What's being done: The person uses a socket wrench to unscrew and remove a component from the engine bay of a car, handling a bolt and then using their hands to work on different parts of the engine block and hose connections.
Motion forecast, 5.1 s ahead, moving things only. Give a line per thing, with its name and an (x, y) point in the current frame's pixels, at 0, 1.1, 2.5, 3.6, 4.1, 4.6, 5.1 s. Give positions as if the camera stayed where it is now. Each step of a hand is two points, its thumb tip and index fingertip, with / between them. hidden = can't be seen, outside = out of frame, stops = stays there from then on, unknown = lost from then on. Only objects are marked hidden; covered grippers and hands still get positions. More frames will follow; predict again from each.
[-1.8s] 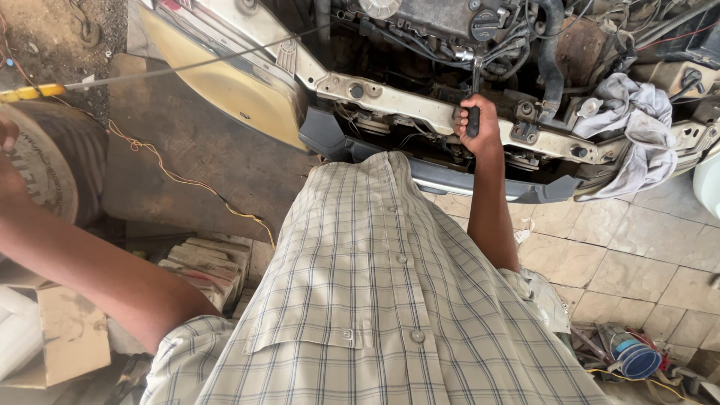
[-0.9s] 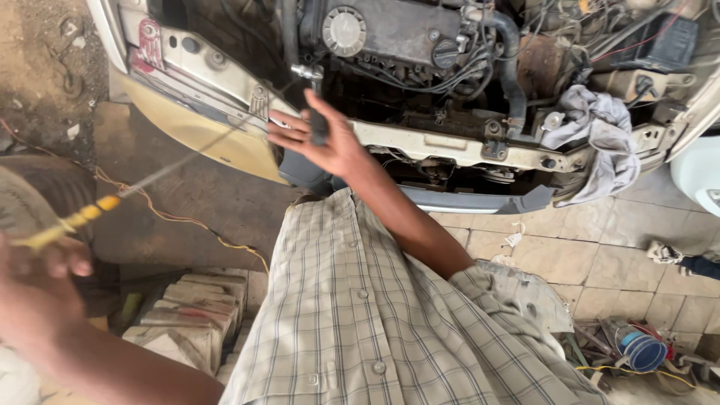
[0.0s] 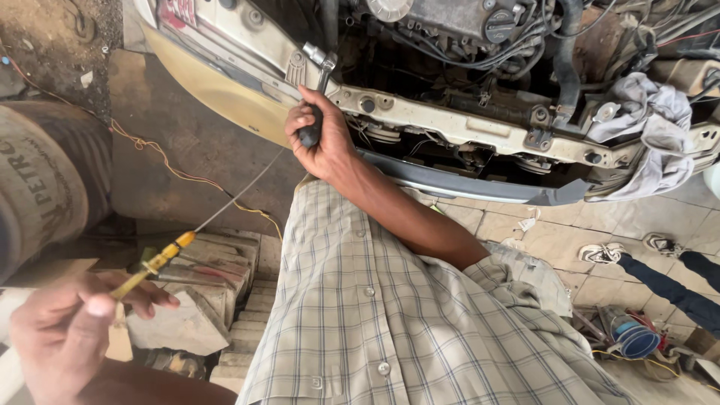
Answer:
chrome ratchet wrench with black grip: (318, 97) (355, 101) (363, 65) (489, 114) (494, 108) stops
oil dipstick with yellow handle: (219, 211) (339, 227) (344, 158) (382, 40) (352, 13) (353, 19) (354, 22)
left hand: (102, 299)/(118, 311) outside/(306, 386) (323, 282)/(311, 288) (305, 4)/(304, 1) outside (344, 8)/(343, 24) outside
right hand: (307, 87)/(308, 102) (349, 87)/(348, 106) (354, 54)/(351, 69) (482, 121)/(474, 126) (489, 119)/(480, 123) (491, 122)/(481, 125) (494, 123)/(482, 128)

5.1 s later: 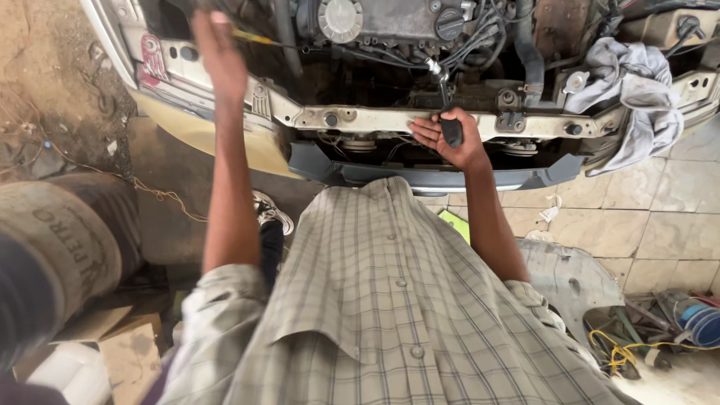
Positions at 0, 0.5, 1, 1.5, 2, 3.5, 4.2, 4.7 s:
chrome ratchet wrench with black grip: (447, 104) (444, 102) (442, 105) (447, 100) (448, 103) (409, 9) (412, 1) outside
oil dipstick with yellow handle: (273, 43) hidden hidden hidden hidden (296, 37) stops
left hand: (225, 10)/(218, 12) (281, 39)/(281, 36) (304, 50)/(286, 32) (308, 32)/(290, 14) (308, 43)/(297, 38) (316, 83)/(314, 72) (317, 82)/(316, 70) (320, 81)/(318, 68)
right hand: (446, 114)/(436, 120) (444, 112)/(432, 118) (439, 117)/(430, 122) (444, 109)/(432, 113) (450, 114)/(431, 118) (399, 23)/(400, 15) (407, 16)/(417, 12) (445, 2)/outside

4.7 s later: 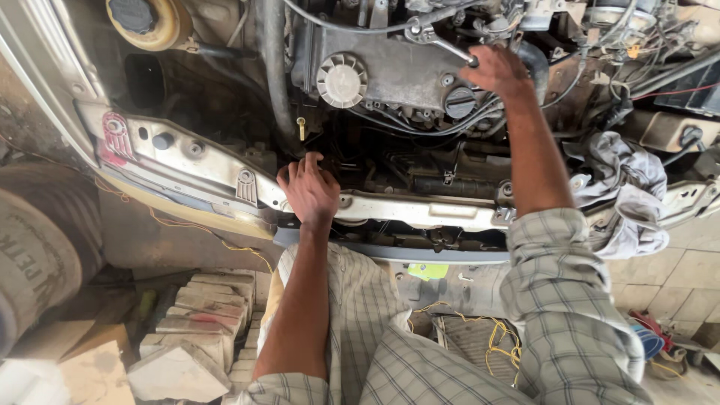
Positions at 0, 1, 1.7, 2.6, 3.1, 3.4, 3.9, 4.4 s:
chrome ratchet wrench with black grip: (466, 57) (392, 76) (455, 59) (445, 65) (407, 75) (388, 73) (472, 147) (469, 243)
right hand: (461, 71)/(471, 61) (375, 79)/(388, 86) (449, 78)/(467, 78) (438, 82)/(451, 77) (404, 82)/(409, 97) (373, 66)/(369, 88) (456, 148)/(460, 168) (456, 249)/(455, 252)

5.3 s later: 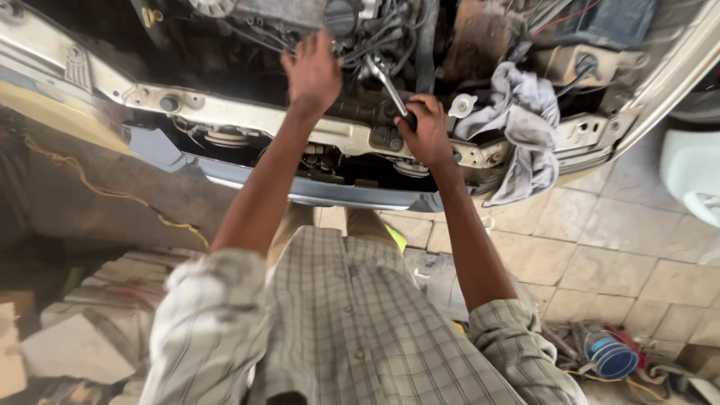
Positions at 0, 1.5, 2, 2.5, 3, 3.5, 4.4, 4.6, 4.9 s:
chrome ratchet wrench with black grip: (402, 108) (473, 80) (474, 84) (461, 80) (450, 76) (449, 82) outside outside outside
small dark metal socket: hidden hidden hidden (371, 16) (310, 48) (300, 37) (274, 28) (283, 31) (288, 32)
left hand: (337, 60)/(327, 35) (395, 12)/(383, 7) (382, 5)/(371, 3) (378, 14)/(383, 20) (300, 13)/(323, 61) (278, 10)/(300, 31) (265, 27)/(274, 19) (267, 30)/(288, 22) (270, 28)/(294, 14)
right hand: (397, 122)/(408, 111) (430, 115)/(452, 106) (430, 117)/(454, 111) (427, 116)/(446, 107) (419, 119)/(437, 109) (430, 120)/(445, 109) (321, 13)/outside (324, 16)/outside outside

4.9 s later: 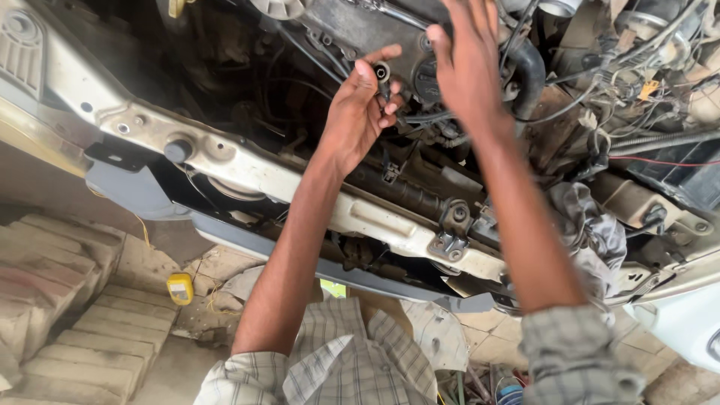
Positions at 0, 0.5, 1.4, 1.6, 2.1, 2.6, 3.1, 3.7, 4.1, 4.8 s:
chrome ratchet wrench with black grip: (419, 23) (459, 35) (459, 35) (459, 35) (459, 35) (459, 35) (421, 16) (425, 135) (411, 135) (405, 120)
small dark metal socket: (381, 75) (383, 77) (380, 74) (384, 65) (375, 82) (386, 72) (371, 76) (369, 73) (373, 68) (373, 63)
left hand: (362, 63)/(396, 53) (390, 76)/(399, 64) (372, 61)/(385, 77) (375, 57)/(391, 61) (361, 68)/(373, 78) (368, 49)/(389, 67) (352, 60)/(374, 73) (350, 58)/(371, 59) (361, 56)/(375, 54) (372, 53)/(382, 53)
right hand: (439, 31)/outside (401, 83)/(404, 74) (391, 74)/(398, 89) (398, 77)/(403, 74) (386, 82)/(398, 94) (482, 79)/(490, 67) (379, 29)/outside (452, 53)/(424, 82) (444, 49)/(407, 81) (428, 43)/(420, 73)

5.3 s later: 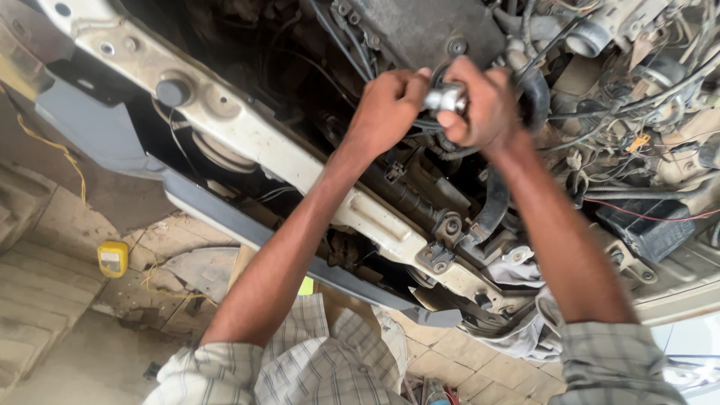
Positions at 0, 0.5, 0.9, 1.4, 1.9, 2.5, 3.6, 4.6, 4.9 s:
chrome ratchet wrench with black grip: (461, 116) (439, 136) (451, 108) (476, 115) (449, 171) (450, 179) (503, 114) (537, 191) (527, 177)
small dark metal socket: (419, 97) (402, 62) (401, 75) hidden hidden hidden hidden hidden hidden
left hand: (419, 68)/(423, 89) (402, 51)/(403, 60) (402, 66)/(408, 72) (421, 69)/(425, 96) (407, 67)/(409, 72) (418, 69)/(415, 62) (422, 63)/(426, 81) (445, 89)/(443, 83) (420, 95)/(420, 110)
right hand: (442, 109)/(447, 91) (463, 47)/(432, 85) (440, 54)/(436, 79) (432, 93)/(447, 80) (432, 65)/(419, 84) (459, 54)/(430, 102) (442, 71)/(450, 84) (468, 86)/(444, 106) (421, 114)/(434, 98)

